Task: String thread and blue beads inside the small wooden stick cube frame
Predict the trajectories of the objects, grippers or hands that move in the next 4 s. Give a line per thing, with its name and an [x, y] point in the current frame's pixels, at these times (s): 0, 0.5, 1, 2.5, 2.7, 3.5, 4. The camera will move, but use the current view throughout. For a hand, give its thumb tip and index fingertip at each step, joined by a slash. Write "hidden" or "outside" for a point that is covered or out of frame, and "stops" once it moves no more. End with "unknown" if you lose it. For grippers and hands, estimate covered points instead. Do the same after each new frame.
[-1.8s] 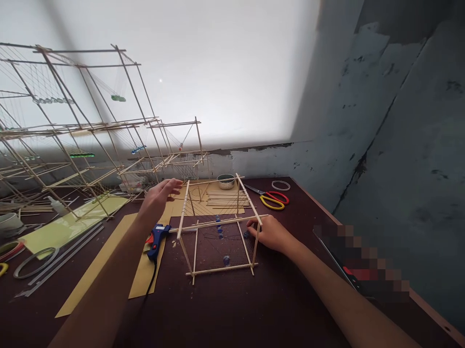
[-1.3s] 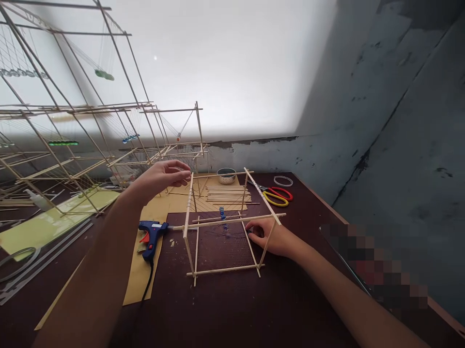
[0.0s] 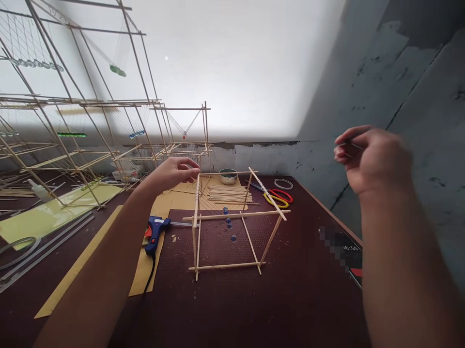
thin thread with blue bead: [233, 238] [231, 228] stops
left hand: [204, 171]/[201, 173] [194, 198]/[203, 184] unknown
right hand: [346, 142]/[345, 142] [284, 161]/[288, 164] [245, 201]/[240, 186] [246, 189]/[246, 189] [245, 189]/[246, 189] [245, 190]/[247, 190] [256, 190]/[251, 188]

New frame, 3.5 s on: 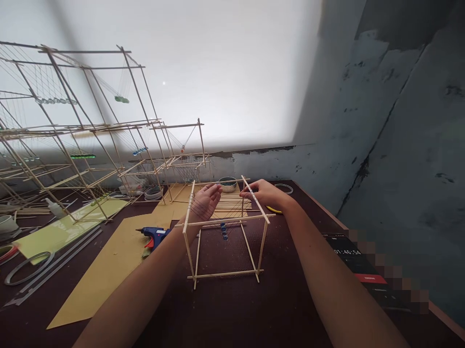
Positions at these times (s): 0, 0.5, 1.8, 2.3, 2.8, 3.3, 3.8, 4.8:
thin thread with blue bead: [225, 236] [225, 236] [223, 239] [225, 236] [219, 251] [214, 250] [222, 239] [226, 239]
left hand: [219, 185]/[216, 185] [223, 201]/[219, 196] [190, 186]/[192, 187] [190, 188]/[189, 189] [192, 184]/[201, 173] [215, 198]/[220, 190] [188, 178]/[192, 176] [193, 187]/[198, 183]
right hand: [239, 198]/[242, 198] [251, 197]/[246, 195] [345, 137]/[324, 152] unknown

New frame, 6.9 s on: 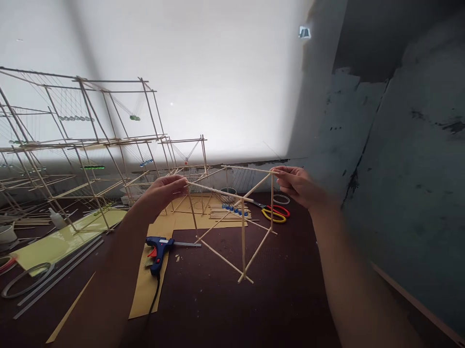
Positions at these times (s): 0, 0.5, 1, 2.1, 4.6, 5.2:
small wooden stick cube frame: [234, 217] [229, 218] [236, 234] [234, 234] [242, 242] [239, 233]
thin thread with blue bead: [245, 214] [242, 217] [241, 229] [243, 228] [237, 240] [235, 231]
left hand: [188, 182]/[189, 185] [188, 201]/[187, 207] [192, 225]/[192, 231] [206, 194]/[205, 190] outside [206, 228]/[192, 229]
right hand: [271, 172]/[272, 175] [263, 179]/[261, 181] [253, 184]/[257, 187] [276, 223]/[281, 225] [271, 195]/[276, 201] [262, 191]/[267, 193]

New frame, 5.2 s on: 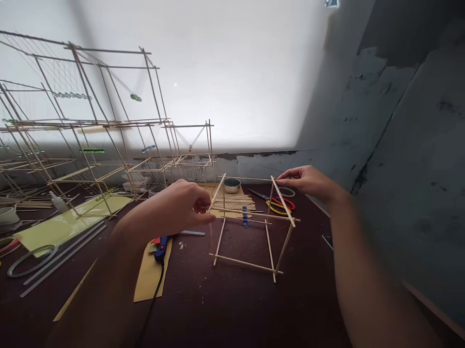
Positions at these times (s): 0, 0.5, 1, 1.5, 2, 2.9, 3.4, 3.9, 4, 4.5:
thin thread with blue bead: [245, 222] [248, 227] [246, 230] [245, 228] [263, 197] [250, 185] [224, 194] [206, 197] [207, 196] [213, 209]
left hand: [215, 218]/[200, 219] [221, 204]/[228, 200] unknown
right hand: [274, 182]/[278, 185] [291, 152]/[289, 160] [284, 156]/[281, 168] [256, 179]/[254, 195] [266, 179]/[254, 186] [289, 178]/[288, 185] [319, 174]/[315, 180] [392, 158]/[430, 141] [381, 153]/[385, 146] [319, 131]/[275, 154]

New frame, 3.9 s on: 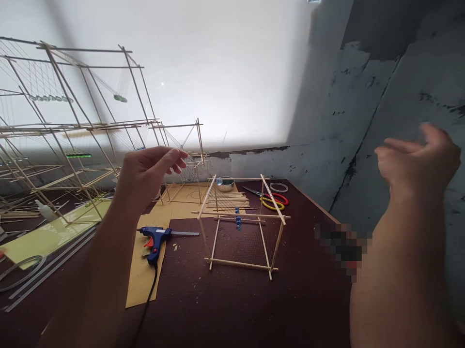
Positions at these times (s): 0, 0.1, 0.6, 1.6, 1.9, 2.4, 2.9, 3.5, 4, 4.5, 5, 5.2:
thin thread with blue bead: [192, 196] [193, 196] [196, 208] [196, 215] [193, 209] [189, 195] [217, 171] [244, 185] [243, 202] [237, 222] [237, 226] [238, 228]
left hand: [180, 153]/[188, 157] [180, 154]/[188, 158] [193, 154]/[191, 173] [218, 168]/[220, 175] [192, 148]/[203, 167] [171, 134]/[190, 154] [183, 148]/[194, 168] [206, 184]/[192, 199] [199, 194]/[190, 207] [200, 198]/[205, 200] [204, 200]/[205, 203] [206, 200]/[204, 204]
right hand: [373, 149]/[407, 131] [362, 144]/[366, 137] [296, 125]/[258, 150] [248, 160]/[239, 163] [214, 222]/[209, 210] [210, 216]/[210, 213] [267, 172]/[262, 173] [297, 173]/[294, 174] [297, 180]/[295, 181] [275, 191]/[275, 194] [273, 196]/[275, 201] [273, 197]/[276, 202]

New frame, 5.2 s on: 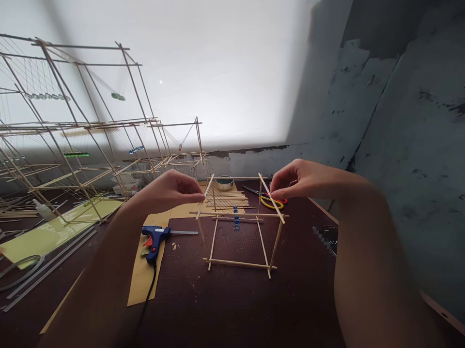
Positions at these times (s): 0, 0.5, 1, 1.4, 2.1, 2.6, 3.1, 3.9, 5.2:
right hand: [273, 196]/[276, 201] [274, 197]/[277, 202] [276, 199]/[280, 204] [276, 198]/[281, 204] stops

